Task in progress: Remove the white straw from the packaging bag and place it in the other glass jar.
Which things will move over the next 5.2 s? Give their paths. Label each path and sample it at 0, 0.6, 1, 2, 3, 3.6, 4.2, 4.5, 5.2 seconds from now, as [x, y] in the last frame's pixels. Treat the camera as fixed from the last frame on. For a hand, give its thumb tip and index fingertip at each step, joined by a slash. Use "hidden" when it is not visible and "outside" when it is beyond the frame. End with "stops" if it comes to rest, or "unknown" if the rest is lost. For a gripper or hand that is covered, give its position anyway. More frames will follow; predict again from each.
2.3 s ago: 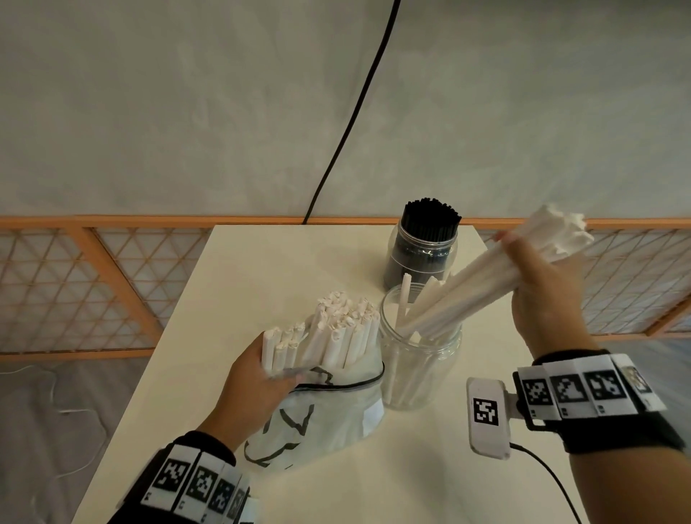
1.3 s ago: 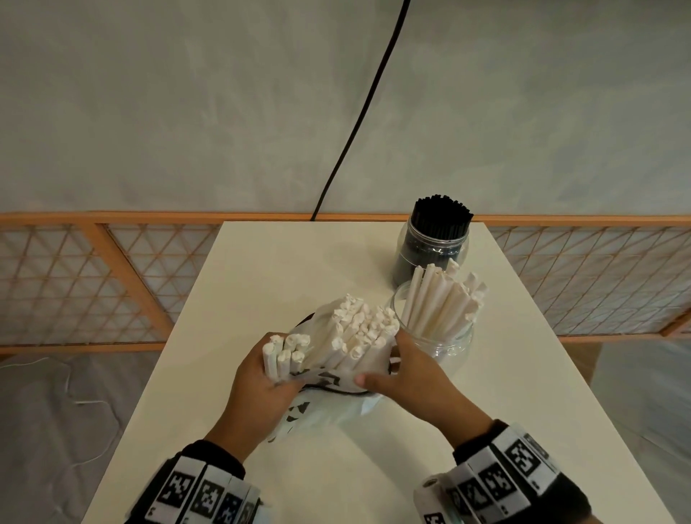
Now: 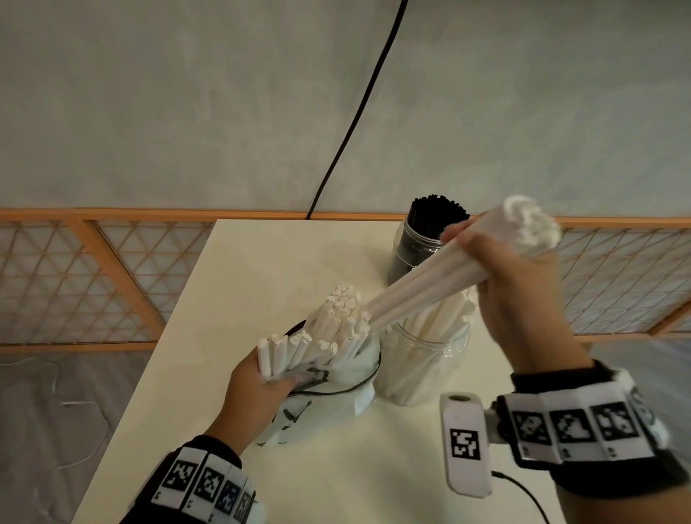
bunch of white wrapped straws: [453, 270] [431, 316] [431, 316] [421, 311] [417, 305] [417, 305] hidden hidden hidden
bunch of white wrapped straws: hidden hidden hidden hidden [347, 332] [345, 326] [425, 285] [595, 235] [511, 277]
bunch of white wrapped straws: [283, 353] [281, 355] [279, 355] [276, 357] [268, 365] [274, 357] [281, 355] stops
left hand: [307, 377]/[297, 355] [308, 373]/[297, 358] [302, 372]/[293, 357] [298, 373]/[289, 358] [292, 381]/[288, 371] [310, 378]/[298, 366] [313, 375]/[300, 370] [315, 372]/[304, 364] [313, 370]/[303, 365]
right hand: [458, 239]/[456, 230] [450, 264]/[478, 235] [475, 261]/[495, 227] [407, 303]/[448, 235] [322, 362]/[358, 305] [330, 332]/[337, 332] [435, 236]/[430, 236] [644, 179]/[659, 156] [519, 228]/[532, 217]

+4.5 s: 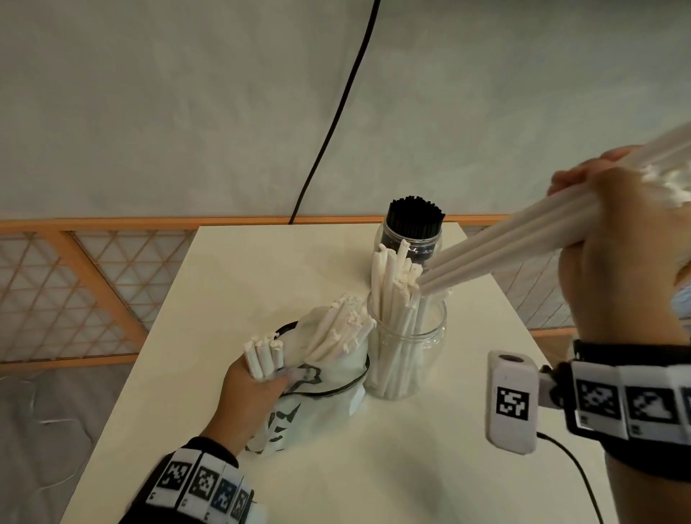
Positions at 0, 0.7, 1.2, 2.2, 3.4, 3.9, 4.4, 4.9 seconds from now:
translucent zip packaging bag: [313, 402] [316, 400] [314, 397] [311, 396] [296, 394] [292, 401] [305, 420] [311, 418]
bunch of white wrapped straws: [545, 227] [477, 269] [429, 298] [407, 295] hidden hidden hidden hidden
bunch of white wrapped straws: [340, 330] [340, 330] [340, 330] [340, 330] [340, 330] [313, 328] [307, 347] [321, 343]
bunch of white wrapped straws: [265, 357] [266, 354] [263, 354] [258, 353] [239, 362] [238, 368] [261, 367] [284, 354]
left hand: [298, 371]/[287, 363] [296, 369]/[286, 364] [298, 367]/[286, 358] [294, 366]/[282, 360] [276, 370]/[261, 370] [281, 379]/[271, 372] [303, 400]/[286, 341] [317, 389]/[314, 347]
right hand: [582, 174]/[595, 154] [483, 223]/[493, 212] [413, 286]/[425, 281] [400, 275]/[407, 253] [323, 373]/[335, 350] [297, 370]/[320, 292] [290, 392]/[296, 323] [308, 368]/[305, 355]

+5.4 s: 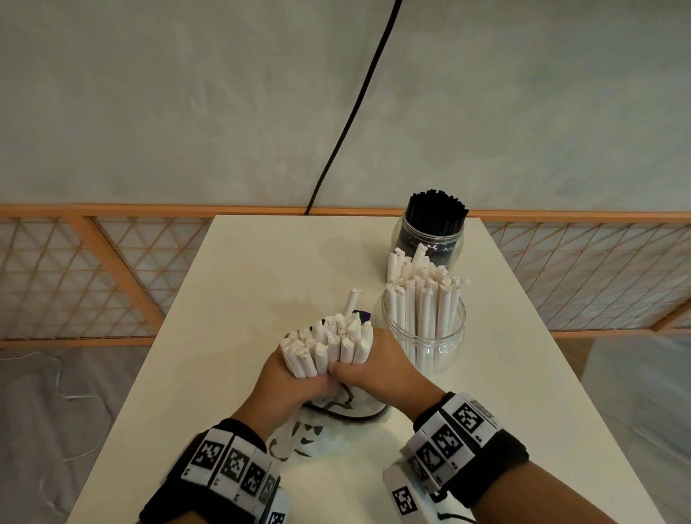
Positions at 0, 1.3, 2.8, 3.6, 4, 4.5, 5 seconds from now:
translucent zip packaging bag: [329, 423] [355, 401] [355, 398] stops
bunch of white wrapped straws: [345, 344] [526, 257] [476, 259] [525, 251] [494, 266] [450, 299] [440, 325]
bunch of white wrapped straws: [306, 354] [314, 340] [307, 344] stops
left hand: [340, 382]/[332, 357] [345, 360]/[327, 352] [337, 360]/[326, 360] [337, 359]/[325, 354] [343, 359]/[326, 360] [342, 358]/[330, 349] [336, 358]/[325, 359]
right hand: [331, 365]/[328, 352] [517, 223]/[515, 208] [434, 261]/[421, 239] [510, 261]/[481, 242] [470, 279]/[456, 259] [416, 280]/[446, 244] [406, 271]/[406, 225]

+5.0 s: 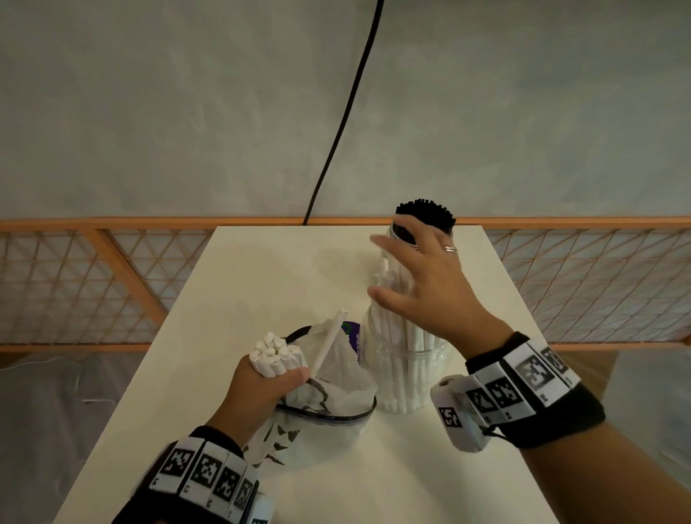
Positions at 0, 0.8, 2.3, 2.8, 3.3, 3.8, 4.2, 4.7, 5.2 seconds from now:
translucent zip packaging bag: [324, 411] [322, 411] [318, 410] [315, 415] [311, 439] [314, 428] [321, 426] [319, 438] [323, 454]
bunch of white wrapped straws: [276, 357] [275, 355] [273, 354] [273, 362] [294, 372] [332, 350] [362, 341] [525, 243] [618, 248]
left hand: [304, 372]/[294, 373] [302, 373]/[295, 369] [304, 372]/[293, 373] [305, 385]/[293, 376] [309, 380]/[302, 370] [314, 383]/[308, 363] [312, 374]/[298, 377] [304, 370]/[287, 356] [310, 371]/[286, 353]
right hand: [368, 285]/[372, 238] [404, 291]/[408, 279] [396, 328]/[400, 294] [321, 372]/[337, 328] [277, 412]/[281, 381] [304, 364]/[313, 350] [332, 325]/[340, 330] [569, 182]/[569, 186] outside

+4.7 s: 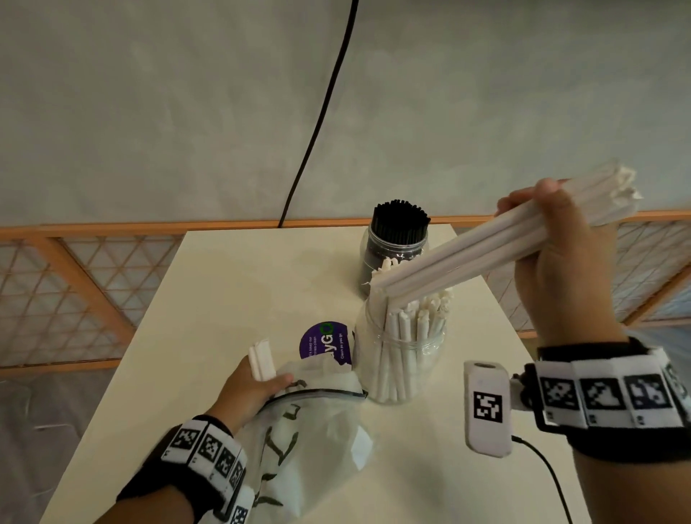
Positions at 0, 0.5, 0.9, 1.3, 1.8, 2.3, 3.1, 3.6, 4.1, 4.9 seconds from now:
translucent zip packaging bag: [311, 438] [318, 453] [351, 452] stops
bunch of white wrapped straws: [502, 238] [579, 239] [580, 255] [567, 259] [551, 247] [522, 269] [456, 249] [415, 306] [419, 285] [408, 299]
small bunch of white wrapped straws: [261, 362] [277, 365] hidden hidden hidden hidden hidden hidden hidden hidden
left hand: [293, 372]/[273, 359] [299, 372]/[272, 356] [372, 340]/[333, 279] [473, 313]/[464, 276] [425, 280]/[417, 290] [408, 277]/[410, 276] [417, 271]/[404, 254] [409, 346]/[366, 269] [414, 319]/[389, 250] [422, 317]/[383, 245]
right hand: [539, 182]/[538, 185] [653, 178]/[635, 186] [621, 209]/[622, 210] [592, 215]/[610, 223] [578, 197]/[594, 201] [545, 231]/[565, 229] [452, 222]/[449, 207] [423, 327]/[413, 252] [410, 313]/[401, 258] [414, 322]/[403, 255]

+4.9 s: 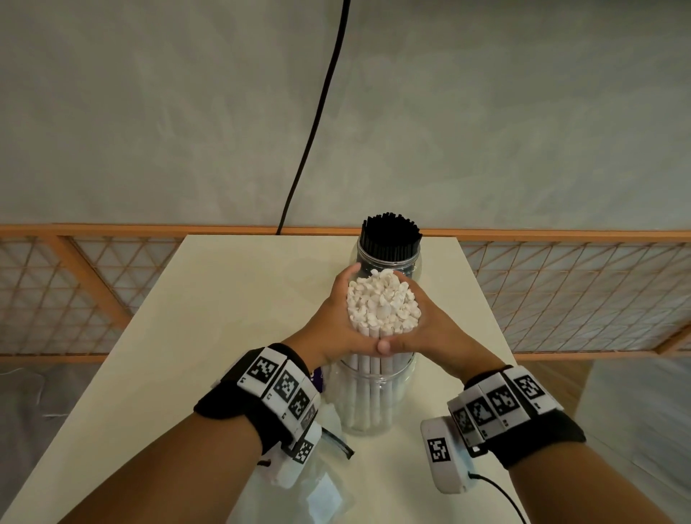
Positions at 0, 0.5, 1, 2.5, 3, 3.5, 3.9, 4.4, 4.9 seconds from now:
translucent zip packaging bag: [313, 484] [313, 484] [279, 517] [296, 482] stops
bunch of white wrapped straws: [383, 324] [373, 352] [373, 352] [363, 349] [361, 346] [374, 344] [382, 339] [383, 345] [382, 337]
small bunch of white wrapped straws: hidden [248, 402] [248, 402] [450, 308] [386, 313] [371, 339] [380, 330] [383, 343] hidden
left hand: [390, 348]/[359, 263] [266, 334]/[249, 303] [265, 463]/[247, 425] [376, 349]/[365, 294] [372, 334]/[352, 281] [388, 368]/[359, 302] [392, 375]/[379, 302] [388, 367]/[385, 296] [389, 369]/[382, 302]
right hand: [377, 354]/[377, 277] [415, 316]/[407, 291] [267, 499]/[260, 467] [457, 256]/[464, 265] [357, 286]/[381, 290] [372, 360]/[432, 277] [373, 371]/[379, 313] [391, 375]/[384, 301] [378, 372]/[381, 304]

